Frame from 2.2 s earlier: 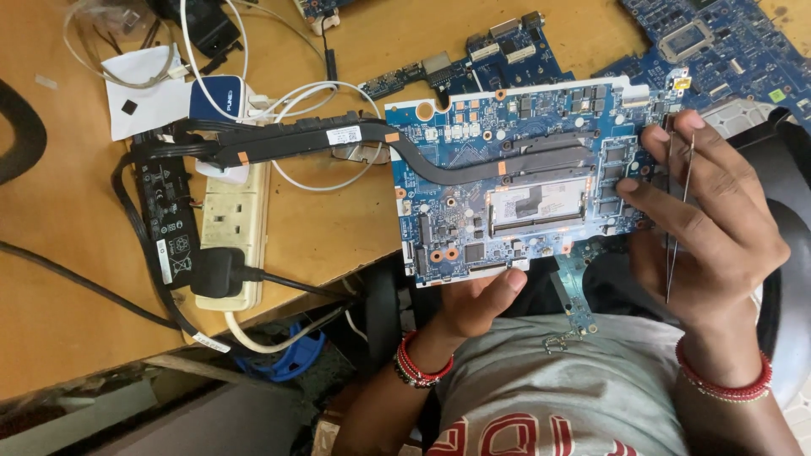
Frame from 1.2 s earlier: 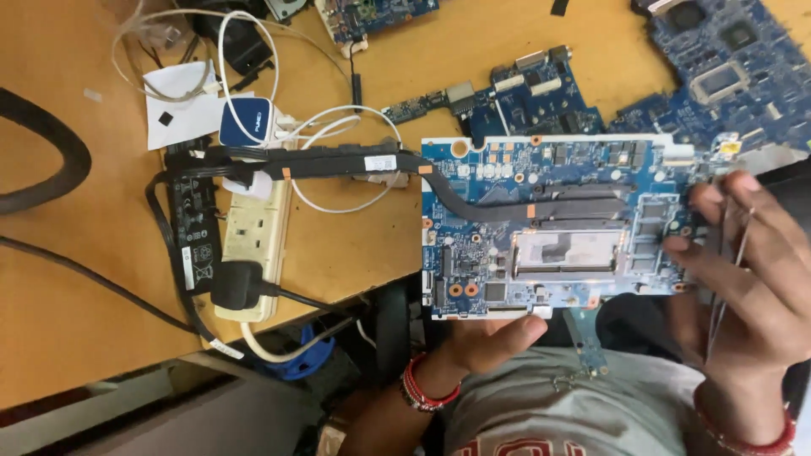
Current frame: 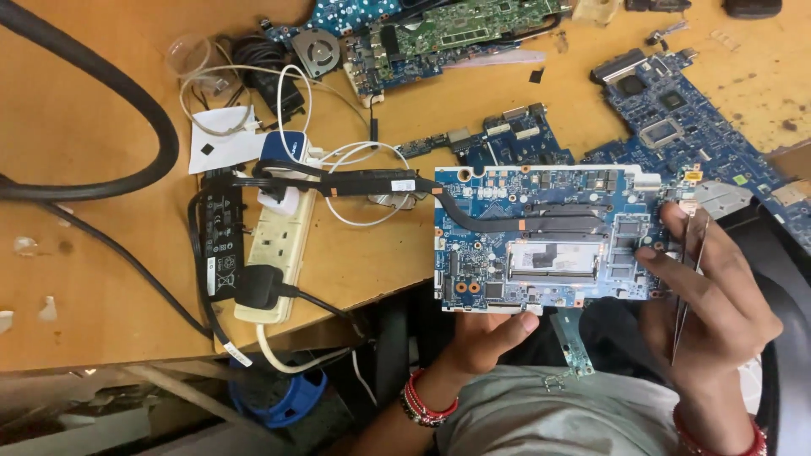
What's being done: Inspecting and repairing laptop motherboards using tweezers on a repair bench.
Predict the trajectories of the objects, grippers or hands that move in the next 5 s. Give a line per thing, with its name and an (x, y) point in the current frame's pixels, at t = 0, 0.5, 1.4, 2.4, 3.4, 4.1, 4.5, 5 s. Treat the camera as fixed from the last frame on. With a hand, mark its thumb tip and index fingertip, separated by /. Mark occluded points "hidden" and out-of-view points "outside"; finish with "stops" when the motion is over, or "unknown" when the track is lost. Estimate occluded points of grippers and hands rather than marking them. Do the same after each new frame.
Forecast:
blue motherboard with heat pipe: (551, 236) (547, 239) (559, 243) (566, 256) (600, 177) (583, 170) (595, 171) (599, 171)
black metal tweezers: (687, 281) (689, 285) (684, 281) (705, 314) (728, 317) (720, 317) stops
left hand: (529, 318)/(509, 249) (524, 321)/(500, 250) (531, 326)/(542, 321) (525, 364)/(542, 351) (575, 319)/(518, 248) (569, 316)/(504, 240) (567, 313)/(506, 244) (566, 313)/(511, 252)
right hand: (672, 279)/(645, 256) (655, 292)/(645, 257) (666, 280)/(647, 254) (638, 329)/(663, 278) (672, 281)/(648, 289) (643, 289)/(640, 293) (641, 287)/(639, 288) (642, 284)/(637, 285)

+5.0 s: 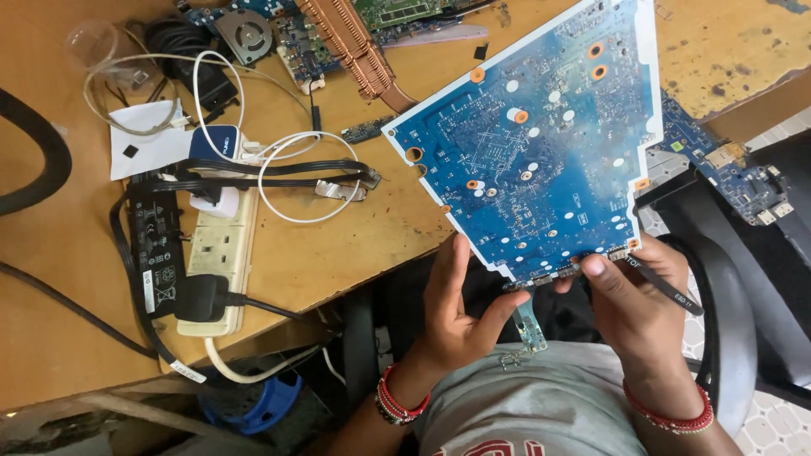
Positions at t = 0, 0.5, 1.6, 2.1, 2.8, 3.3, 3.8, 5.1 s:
blue motherboard with heat pipe: (539, 152) (541, 152) (519, 161) (570, 256) (580, 266) (575, 257) (579, 258) (584, 256)
black metal tweezers: (655, 281) (655, 281) (661, 274) (653, 298) (638, 344) (567, 344) (561, 338) (577, 331)
left hand: (518, 294)/(459, 239) (518, 293)/(457, 240) (484, 311)/(445, 208) (494, 322)/(470, 340) (521, 329)/(526, 285) (520, 338)/(531, 295) (524, 339)/(539, 304) (526, 339)/(533, 290)
right hand: (583, 260)/(580, 261) (584, 260)/(583, 261) (613, 264)/(609, 267) (707, 216)/(692, 264) (593, 337)/(615, 306) (509, 333)/(536, 324) (512, 337)/(533, 326) (539, 340)/(545, 323)

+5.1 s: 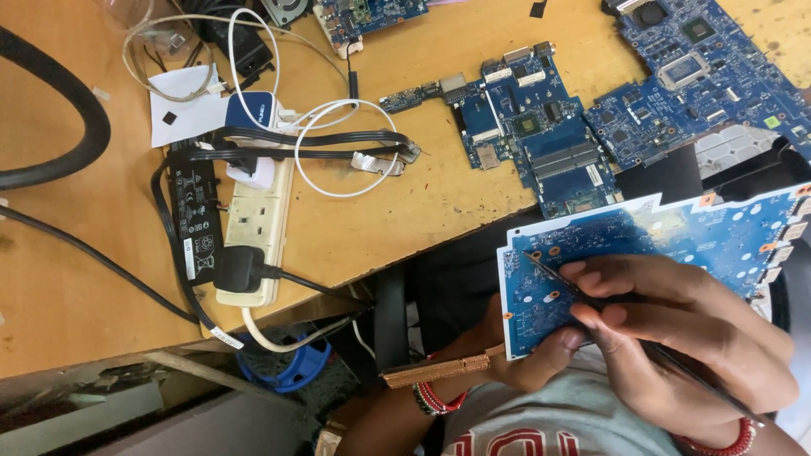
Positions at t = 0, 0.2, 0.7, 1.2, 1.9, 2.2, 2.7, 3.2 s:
blue motherboard with heat pipe: (646, 247) (653, 244) (658, 242) (619, 269) (646, 238) (648, 239) (635, 262) (621, 274)
black metal tweezers: (644, 337) (651, 339) (662, 340) (694, 321) (628, 340) (624, 337) (658, 337) (712, 337)
left hand: (570, 334)/(582, 281) (575, 339)/(578, 263) (581, 341)/(596, 282) (585, 336)/(587, 277) (581, 331)/(594, 278) (583, 332)/(597, 287) (588, 335)/(600, 314) (585, 331)/(578, 336)
right hand: (595, 344)/(605, 325) (606, 336)/(617, 319) (615, 322)/(642, 312) (641, 302)/(665, 297) (591, 329)/(584, 326) (590, 337)/(579, 326) (624, 309)/(609, 323) (661, 295)/(661, 323)

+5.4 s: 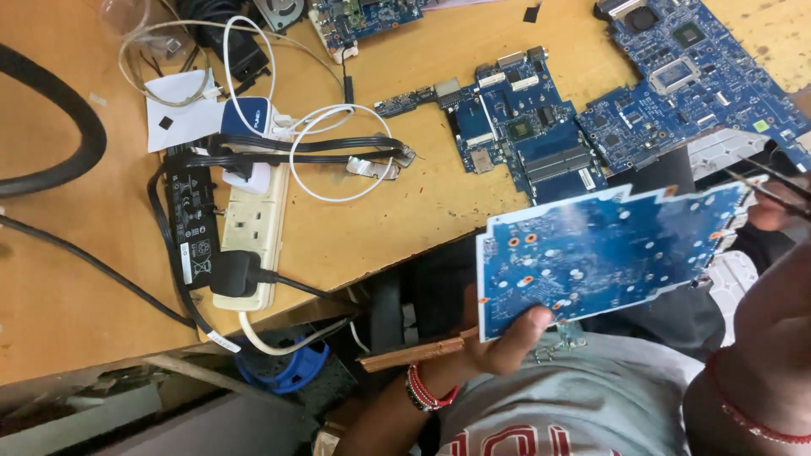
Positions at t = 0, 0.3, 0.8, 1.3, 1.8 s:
blue motherboard with heat pipe: (602, 257) (558, 238) (558, 152) (570, 67) (542, 60)
left hand: (529, 317)/(524, 300) (483, 273)/(461, 222) (505, 123)/(518, 102) (535, 118)/(505, 117) (491, 69)/(485, 73)
right hand: outside/(767, 209) (804, 144)/(750, 133) (623, 137)/(606, 87) (647, 43)/(663, 6) (616, 89)/(629, 48)

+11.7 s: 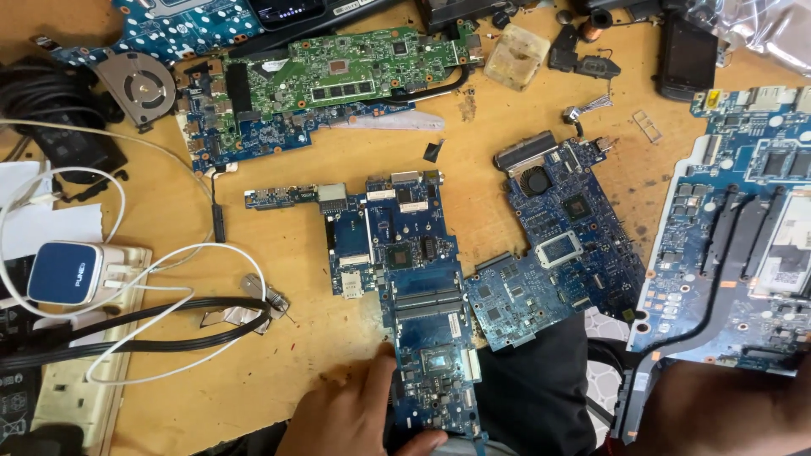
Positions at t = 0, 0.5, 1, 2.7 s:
blue motherboard with heat pipe: hidden hidden (559, 262) (392, 223)
blue motherboard with narrow port arm: (416, 285) (403, 279) (406, 277) (355, 300)
L-shaped blue motherboard: (568, 253) (568, 253) hidden (567, 273)
left hand: (447, 431)/(393, 349) (454, 423)/(385, 372) (453, 416)/(380, 347) (342, 354)/(327, 280)

